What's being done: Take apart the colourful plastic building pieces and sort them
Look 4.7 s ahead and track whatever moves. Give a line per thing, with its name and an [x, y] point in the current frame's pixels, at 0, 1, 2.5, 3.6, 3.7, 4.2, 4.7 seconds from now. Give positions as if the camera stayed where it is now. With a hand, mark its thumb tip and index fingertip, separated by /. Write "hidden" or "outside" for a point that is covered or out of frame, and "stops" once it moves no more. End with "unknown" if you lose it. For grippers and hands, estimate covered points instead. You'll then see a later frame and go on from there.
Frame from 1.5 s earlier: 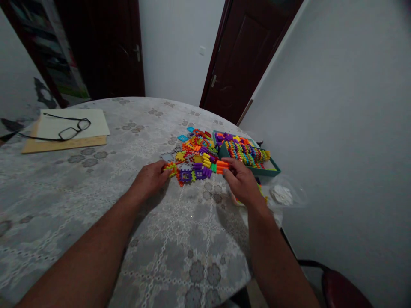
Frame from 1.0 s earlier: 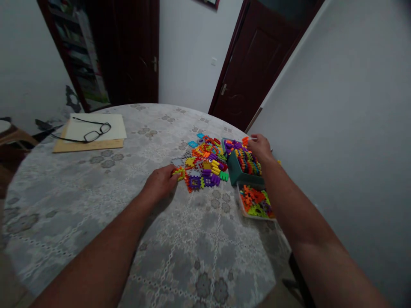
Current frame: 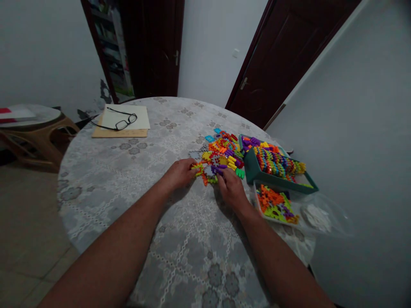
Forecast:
stack of multicoloured square pieces: [198, 169] [202, 179] [205, 178] [201, 180] [202, 180] [202, 180] [206, 179]
purple ribbed tube piece: [220, 169] hidden [231, 175] stops
left hand: [199, 170]/[199, 172] [194, 183]/[197, 182] [197, 187]/[201, 181] [196, 187]/[200, 183] [197, 189]/[201, 184] [196, 187]/[204, 176] [196, 187]/[210, 170]
right hand: [218, 176]/[213, 175] [212, 179]/[210, 172] [208, 183]/[207, 181] [224, 173]/[219, 172] [220, 174]/[216, 173] [211, 180]/[204, 176] [203, 185]/[203, 176]

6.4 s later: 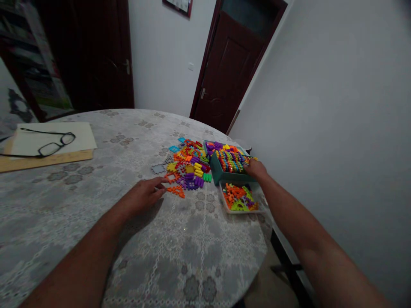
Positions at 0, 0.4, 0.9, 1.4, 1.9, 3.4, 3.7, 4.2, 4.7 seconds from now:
left hand: [167, 190]/[170, 183] [167, 191]/[171, 184] [155, 180]/[159, 177] [165, 194]/[171, 184] [170, 200]/[173, 184] [175, 203]/[174, 194] [176, 203]/[172, 198] [174, 194]/[175, 187] [176, 198]/[179, 188]
right hand: [244, 166]/[248, 164] [246, 162]/[247, 167] [248, 164]/[249, 173] [199, 190]/[195, 182] [191, 187]/[191, 182] [191, 186]/[188, 184] [193, 187]/[191, 184] [197, 189]/[193, 188] unknown

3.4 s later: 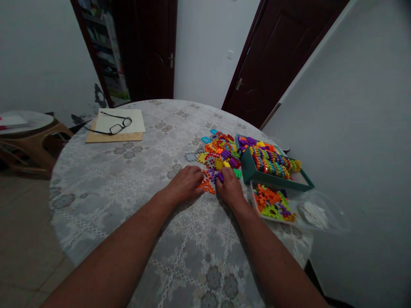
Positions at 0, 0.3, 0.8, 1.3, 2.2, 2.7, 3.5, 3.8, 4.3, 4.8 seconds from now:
purple ribbed tube piece: [220, 176] [221, 176] [230, 180] hidden hidden hidden hidden hidden hidden hidden
purple square piece: [218, 176] [218, 176] [218, 176] [218, 176] [213, 190] [214, 194] stops
orange triangle piece: [208, 187] [208, 187] [209, 179] [210, 180] [208, 182] [207, 182] hidden hidden [209, 184] [202, 201]
purple triangle piece: hidden hidden [215, 175] [215, 175] [215, 175] [215, 175] [215, 175] [213, 175] [215, 179] [191, 219]
red square frame piece: hidden hidden hidden hidden hidden [199, 172] hidden hidden hidden [209, 184]
left hand: [202, 190]/[203, 182] [204, 190]/[200, 186] [202, 182]/[204, 175] [204, 186]/[207, 177] [203, 186]/[205, 182] [193, 170]/[195, 167] [212, 202]/[215, 186] [209, 199]/[208, 191] [206, 185]/[209, 179] [204, 186]/[207, 184]

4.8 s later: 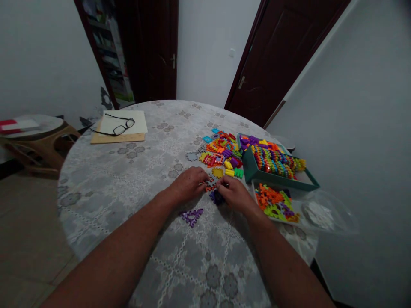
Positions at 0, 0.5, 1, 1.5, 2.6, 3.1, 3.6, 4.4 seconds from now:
purple square piece: [216, 197] [216, 197] [216, 197] [216, 197] [215, 195] [217, 202] [213, 184] [208, 184]
orange triangle piece: [203, 199] [194, 221] [210, 198] [288, 185] hidden hidden hidden hidden
purple triangle piece: [192, 217] [188, 215] [209, 192] [287, 183] [300, 214] stops
red square frame piece: [210, 183] [209, 181] [209, 181] [209, 181] [212, 180] [207, 173] [212, 179] [208, 181]
left hand: [205, 185]/[208, 183] [195, 172]/[199, 170] [198, 173]/[199, 173] [203, 178]/[205, 174] [208, 182]/[206, 180] [201, 174]/[203, 169] [205, 178]/[204, 181] [208, 189]/[209, 186]
right hand: [217, 186]/[217, 190] [188, 230]/[189, 214] [207, 202]/[211, 198] [278, 183]/[282, 188] [213, 202]/[213, 177] [216, 197]/[218, 197] [220, 186]/[215, 183] [217, 186]/[216, 176]

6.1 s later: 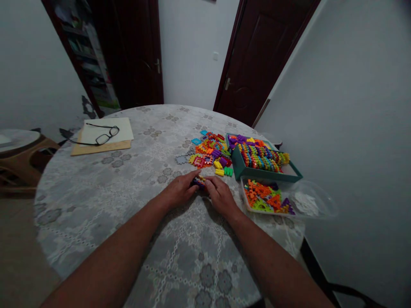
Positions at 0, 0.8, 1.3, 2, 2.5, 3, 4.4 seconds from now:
purple square piece: [198, 184] [204, 184] [231, 171] [284, 159] hidden hidden hidden
left hand: [197, 187]/[202, 172] [197, 186]/[203, 172] [201, 186]/[205, 172] [200, 188]/[205, 181] [201, 188]/[205, 185] [201, 188]/[204, 186] [201, 160]/[200, 154]
right hand: [206, 181]/[202, 182] [202, 188]/[200, 181] [235, 174]/[235, 170] [284, 162]/[288, 164] [276, 164]/[280, 165] [291, 153]/[284, 153] [200, 189]/[195, 184]

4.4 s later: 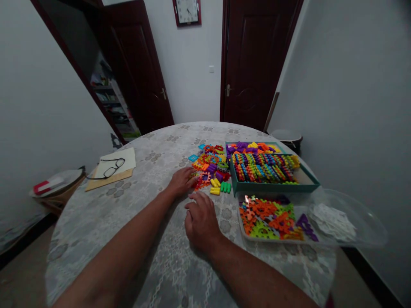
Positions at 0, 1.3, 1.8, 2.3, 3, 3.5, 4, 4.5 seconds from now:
green ribbed tube piece: [225, 187] [225, 187] [225, 187] [227, 192] [202, 208] [202, 214] [208, 206] [199, 208]
yellow ribbed tube piece: [215, 191] [215, 191] [215, 191] [215, 191] [215, 191] [215, 191] [215, 191] [196, 208]
yellow ribbed tube piece: [215, 182] [215, 182] [215, 182] [215, 182] [215, 182] [215, 182] [192, 209] [196, 209]
left hand: [196, 177]/[196, 171] [223, 178]/[225, 172] [202, 199]/[205, 189] [227, 201]/[231, 191] [190, 218]/[198, 211] [167, 215]/[170, 203] [185, 215]/[190, 207] [189, 216]/[191, 209]
right hand: [190, 213]/[184, 208] [182, 226]/[178, 226] [181, 228]/[177, 230] [162, 268]/[170, 264] [181, 236]/[175, 238] [210, 208]/[205, 202] [210, 209]/[208, 201] [197, 214]/[197, 203]

